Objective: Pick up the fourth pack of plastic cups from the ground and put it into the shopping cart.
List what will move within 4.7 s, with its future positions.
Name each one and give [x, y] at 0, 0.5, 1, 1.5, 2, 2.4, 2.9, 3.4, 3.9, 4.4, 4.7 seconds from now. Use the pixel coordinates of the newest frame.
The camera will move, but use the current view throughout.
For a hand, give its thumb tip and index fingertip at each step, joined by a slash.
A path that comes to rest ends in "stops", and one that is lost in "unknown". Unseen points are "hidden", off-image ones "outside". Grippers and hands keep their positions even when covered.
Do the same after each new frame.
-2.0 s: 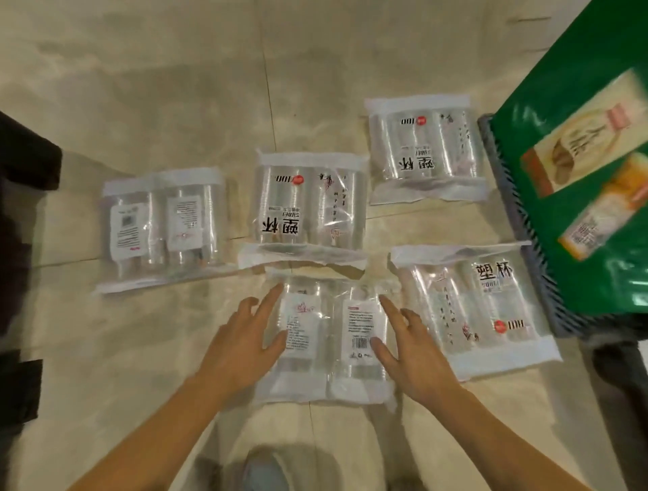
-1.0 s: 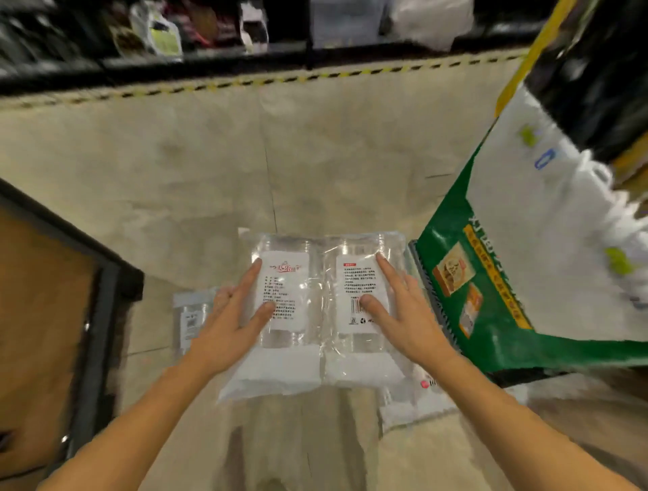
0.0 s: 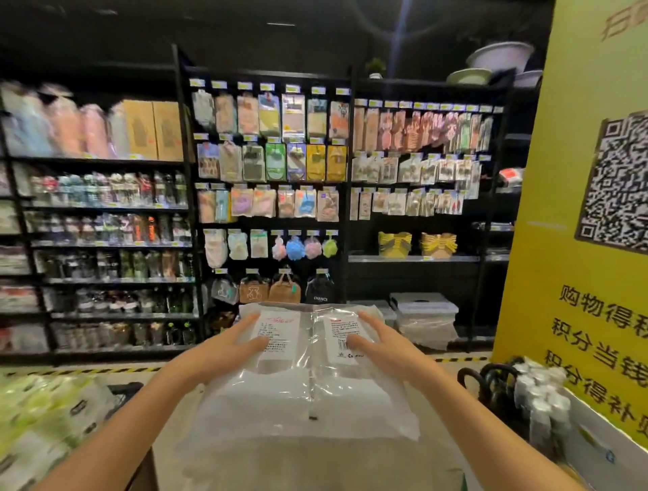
clear pack of plastic cups with white labels: [309, 364] [232, 373] outside hidden hidden hidden hidden hidden hidden hidden hidden
left hand: [268, 334]/[259, 308] [182, 349]/[161, 322] outside unknown
right hand: [345, 335]/[358, 309] [264, 333]/[274, 307] [48, 465]/[60, 407] unknown

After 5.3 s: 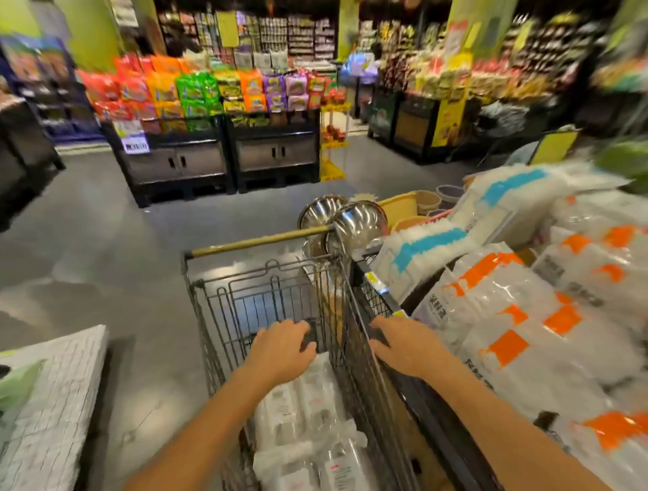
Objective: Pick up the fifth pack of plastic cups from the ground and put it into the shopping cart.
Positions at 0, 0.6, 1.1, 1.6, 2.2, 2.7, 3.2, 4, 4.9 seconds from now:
left hand: [315, 341]/[306, 330] [545, 473]/[537, 427] unknown
right hand: [368, 338]/[371, 327] outside unknown

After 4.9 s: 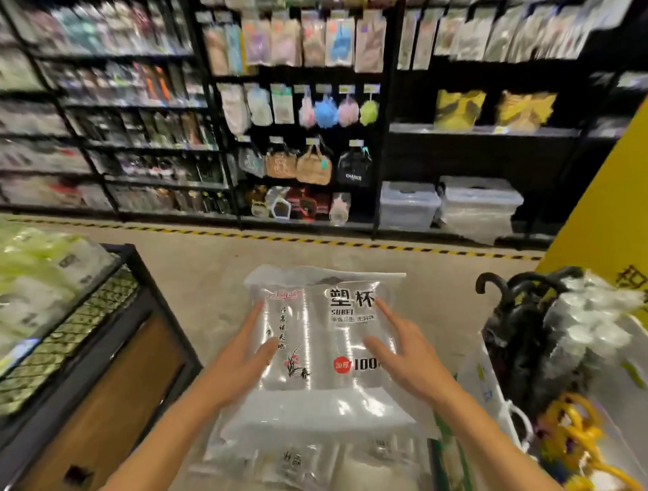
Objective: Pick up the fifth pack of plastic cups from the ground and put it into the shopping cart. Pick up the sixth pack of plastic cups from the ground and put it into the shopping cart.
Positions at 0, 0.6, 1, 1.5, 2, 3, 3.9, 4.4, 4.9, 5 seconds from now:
clear pack of plastic cups with black lettering: [324, 349] [141, 313] outside hidden hidden hidden hidden hidden hidden hidden
left hand: [278, 334]/[264, 294] [50, 310]/[1, 266] unknown
right hand: [366, 336]/[375, 294] [203, 259]/[207, 208] outside unknown

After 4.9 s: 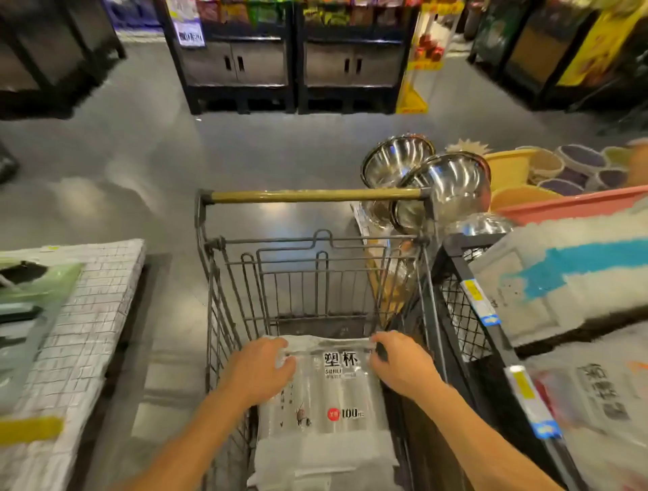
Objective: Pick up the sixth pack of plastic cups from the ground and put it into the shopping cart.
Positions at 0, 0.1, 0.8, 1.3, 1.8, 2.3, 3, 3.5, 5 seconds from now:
left hand: [295, 356]/[290, 339] [293, 340]/[289, 322] outside/[449, 457] unknown
right hand: [371, 351]/[370, 340] [376, 330]/[374, 316] outside unknown

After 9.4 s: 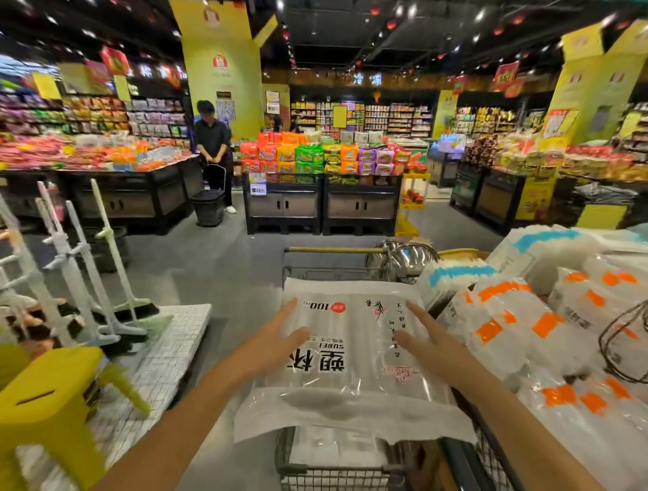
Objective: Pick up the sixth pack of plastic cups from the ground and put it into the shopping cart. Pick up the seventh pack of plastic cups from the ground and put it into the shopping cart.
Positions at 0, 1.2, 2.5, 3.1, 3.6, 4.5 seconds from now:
clear pack of plastic cups with black lettering: [352, 354] [337, 392] [360, 347] hidden hidden hidden
left hand: [310, 326]/[298, 295] [314, 400]/[309, 376] [408, 307]/[408, 299] [563, 393]/[575, 377] outside unknown
right hand: [393, 328]/[404, 297] [357, 394]/[364, 373] [441, 308]/[444, 307] outside unknown

